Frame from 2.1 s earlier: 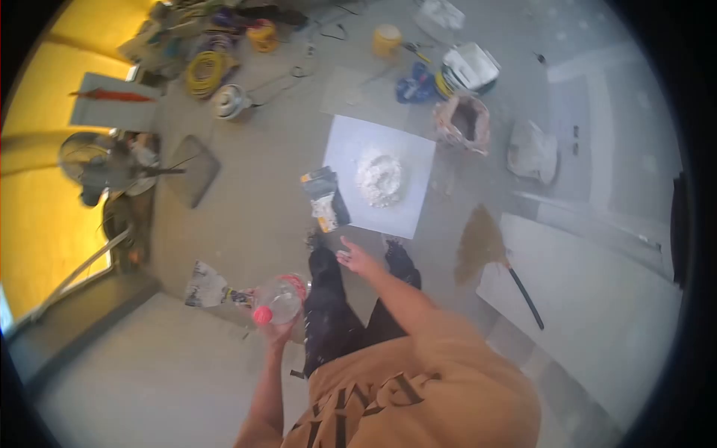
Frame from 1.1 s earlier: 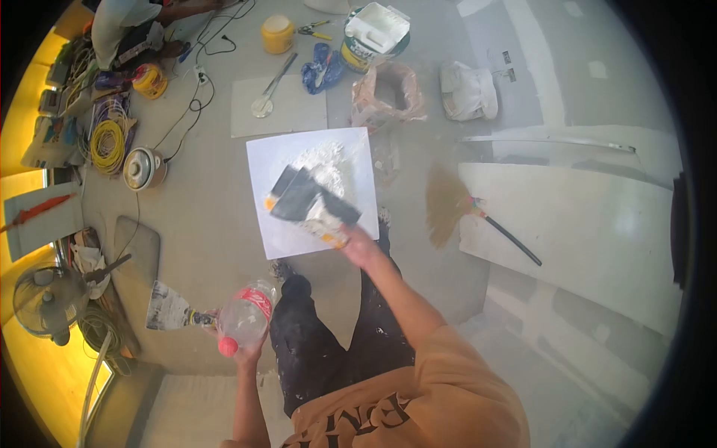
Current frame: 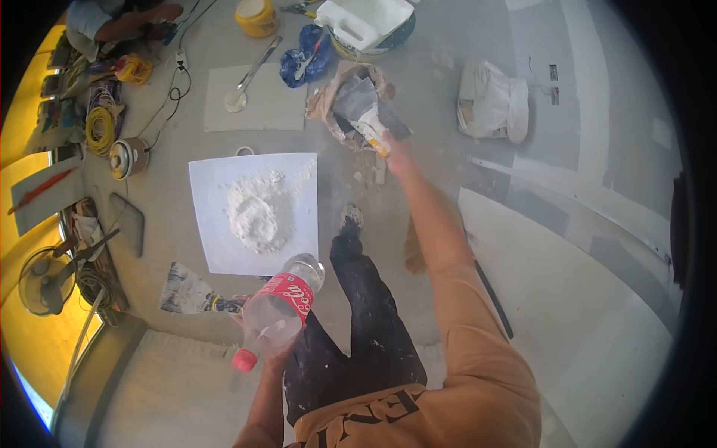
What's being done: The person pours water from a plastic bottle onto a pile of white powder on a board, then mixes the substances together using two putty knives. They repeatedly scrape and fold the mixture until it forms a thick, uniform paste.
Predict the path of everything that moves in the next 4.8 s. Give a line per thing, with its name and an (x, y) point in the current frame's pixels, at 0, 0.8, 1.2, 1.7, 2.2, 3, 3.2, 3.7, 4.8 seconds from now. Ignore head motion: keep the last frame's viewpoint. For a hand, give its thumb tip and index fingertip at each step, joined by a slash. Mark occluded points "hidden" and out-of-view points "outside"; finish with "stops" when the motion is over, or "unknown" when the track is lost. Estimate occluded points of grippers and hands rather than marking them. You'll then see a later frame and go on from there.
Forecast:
clear plastic bottle with red label: (280, 306) (265, 324) (208, 355) (199, 333) (216, 323) (213, 337) (213, 335) (209, 336) (203, 317)
red bottle cap: (244, 360) (261, 351) (221, 365) (189, 307) (190, 320) (198, 323) (186, 332) (193, 326) hidden
putty knife with black and yellow handle: (196, 295) (206, 290) (166, 303) (160, 288) (162, 284) (175, 304) (165, 315) (176, 314) (187, 256)
bunch of wide scrapers with orange handles: (365, 111) (351, 96) stops
left hand: (302, 324)/(269, 303) (267, 336)/(249, 305) (221, 370)/(192, 334) (210, 348)/(188, 313) (229, 338)/(203, 298) (224, 352)/(206, 317) (222, 349)/(203, 314) (218, 348)/(201, 319) (208, 329)/(195, 303)
right hand: (388, 124)/(391, 127) (283, 248)/(282, 243) (173, 333)/(176, 330) (177, 318)/(180, 313) (178, 314)/(186, 299) (192, 327)/(199, 309) (179, 336)/(186, 317) (192, 329)/(190, 317) (197, 264)/(191, 255)

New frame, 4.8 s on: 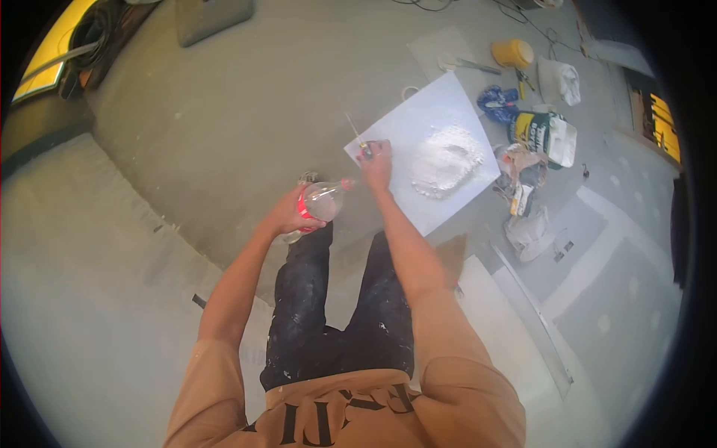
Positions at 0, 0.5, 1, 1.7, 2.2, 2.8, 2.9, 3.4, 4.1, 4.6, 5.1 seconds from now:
clear plastic bottle with red label: (317, 205) (351, 216) (384, 226) (396, 221) (403, 223) stops
putty knife with black and yellow handle: (358, 137) (463, 196) (446, 175) (466, 179) (463, 174) (452, 173) (445, 176) (450, 177) (468, 181) (464, 172) (460, 171)
left hand: (324, 225)/(311, 180) (359, 235)/(349, 191) (394, 243)/(382, 204) (412, 230)/(398, 193) (424, 223)/(404, 193) (422, 222)/(402, 196) (431, 228)/(413, 202) (419, 222)/(399, 194) (421, 221)/(400, 196) unknown
right hand: (359, 153)/(367, 141) (453, 211)/(457, 204) (439, 185)/(447, 176) (467, 193)/(471, 184) (461, 191)/(463, 181) (454, 191)/(455, 181) (449, 198)/(451, 188) (455, 197)/(459, 190) (467, 192)/(471, 186) (462, 186)/(465, 179) (461, 184)/(464, 177)

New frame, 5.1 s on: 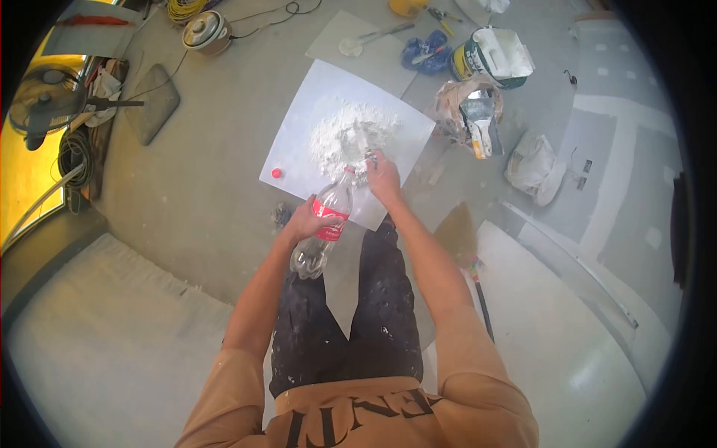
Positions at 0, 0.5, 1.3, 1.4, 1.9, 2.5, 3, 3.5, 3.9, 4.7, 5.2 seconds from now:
putty knife with black and yellow handle: (363, 146) (354, 147) (374, 146) (363, 144) (382, 159) (381, 167) (367, 171) (358, 163) (377, 140) (356, 155) (371, 141)
right hand: (369, 158)/(374, 150) (364, 160)/(369, 153) (380, 158)/(385, 150) (368, 158)/(373, 149) (388, 171)/(392, 164) (386, 179)/(390, 170) (376, 182)/(380, 173) (366, 178)/(370, 169) (380, 155)/(385, 147) (363, 168)/(367, 159) (372, 152)/(376, 145)

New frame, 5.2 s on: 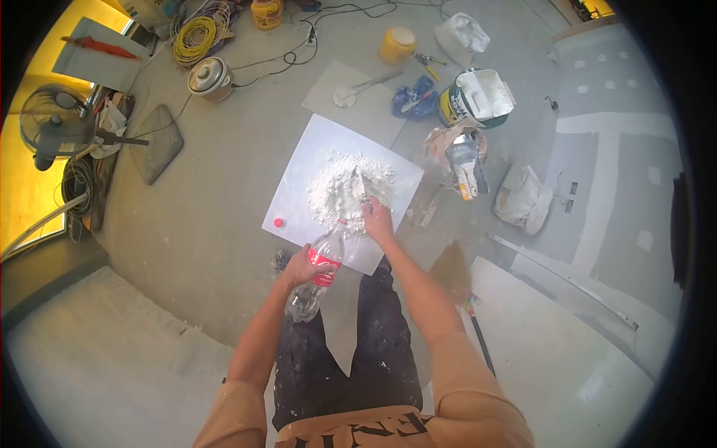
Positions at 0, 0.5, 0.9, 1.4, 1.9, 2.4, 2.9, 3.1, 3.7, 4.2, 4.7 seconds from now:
putty knife with black and yellow handle: (362, 193) (373, 217) (345, 205) (368, 195) (372, 210) (363, 224) (345, 208) (357, 230) (356, 205) (380, 223) (375, 200)
right hand: (363, 203)/(367, 196) (376, 226)/(380, 219) (353, 213)/(357, 206) (372, 205)/(376, 198) (375, 218)/(380, 210) (369, 232)/(373, 225) (349, 219)/(353, 212) (365, 240)/(369, 232) (360, 216)/(364, 209) (380, 235)/(385, 227) (379, 212)/(384, 205)

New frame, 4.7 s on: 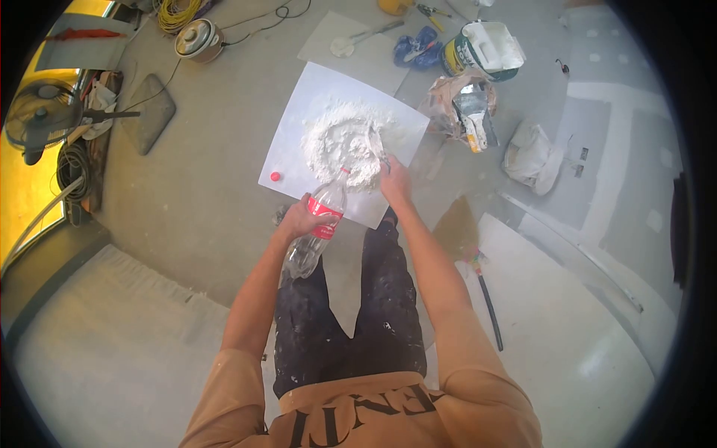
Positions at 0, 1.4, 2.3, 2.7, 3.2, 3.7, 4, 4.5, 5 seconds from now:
clear plastic bottle with red label: (319, 223) (311, 222) (317, 223) (318, 216) (315, 216) (311, 218) (310, 219) (309, 216) (309, 212)
putty knife with black and yellow handle: (378, 148) (384, 172) (376, 146) (369, 170) (345, 142) (374, 137) (341, 146) (342, 155) (371, 132)
left hand: (335, 218)/(311, 198) (322, 218)/(302, 196) (329, 224)/(309, 200) (332, 215)/(310, 192) (329, 212)/(307, 192) (324, 213)/(296, 191) (325, 214)/(299, 193) (322, 208)/(299, 192) (324, 206)/(296, 187)
right hand: (382, 160)/(387, 153) (388, 185)/(391, 174) (380, 160)/(385, 152) (373, 174)/(377, 165) (353, 151)/(358, 142) (378, 147)/(382, 139) (348, 155)/(352, 145) (349, 165)/(351, 156) (370, 140)/(374, 130)

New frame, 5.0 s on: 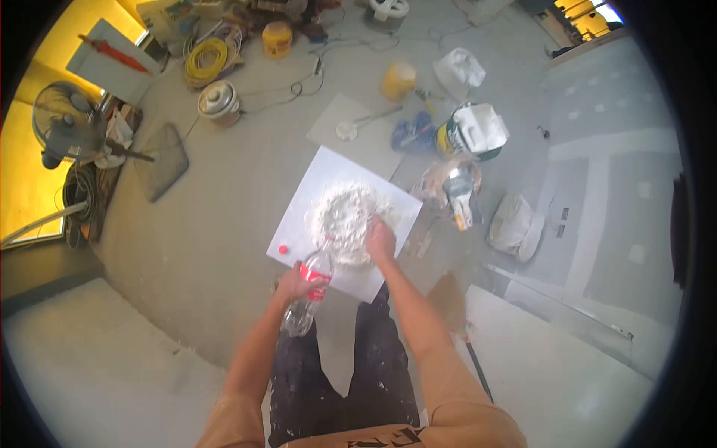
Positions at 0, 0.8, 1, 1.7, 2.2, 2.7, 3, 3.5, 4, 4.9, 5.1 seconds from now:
clear plastic bottle with red label: (310, 284) (323, 280) (327, 277) (318, 283) (312, 290) (312, 291) (314, 293) (317, 287) (314, 284) stops
putty knife with black and yellow handle: (370, 215) (381, 221) (380, 240) (346, 230) (347, 220) (377, 280) (363, 277) (366, 276) (359, 237) (359, 245) (380, 224)
left hand: (325, 280)/(299, 261) (339, 275)/(313, 259) (343, 272)/(316, 255) (335, 278)/(307, 260) (328, 286)/(300, 266) (328, 291)/(303, 267) (328, 294)/(304, 269) (333, 287)/(308, 264) (329, 282)/(301, 259) stops
right hand: (369, 222)/(373, 213) (383, 229)/(385, 219) (384, 252)/(387, 243) (354, 242)/(358, 233) (353, 226)/(356, 218) (381, 289)/(376, 288) (369, 286)/(364, 285) (374, 290)/(370, 292) (363, 248)/(359, 249) (366, 254)/(369, 244) (381, 232)/(385, 225)

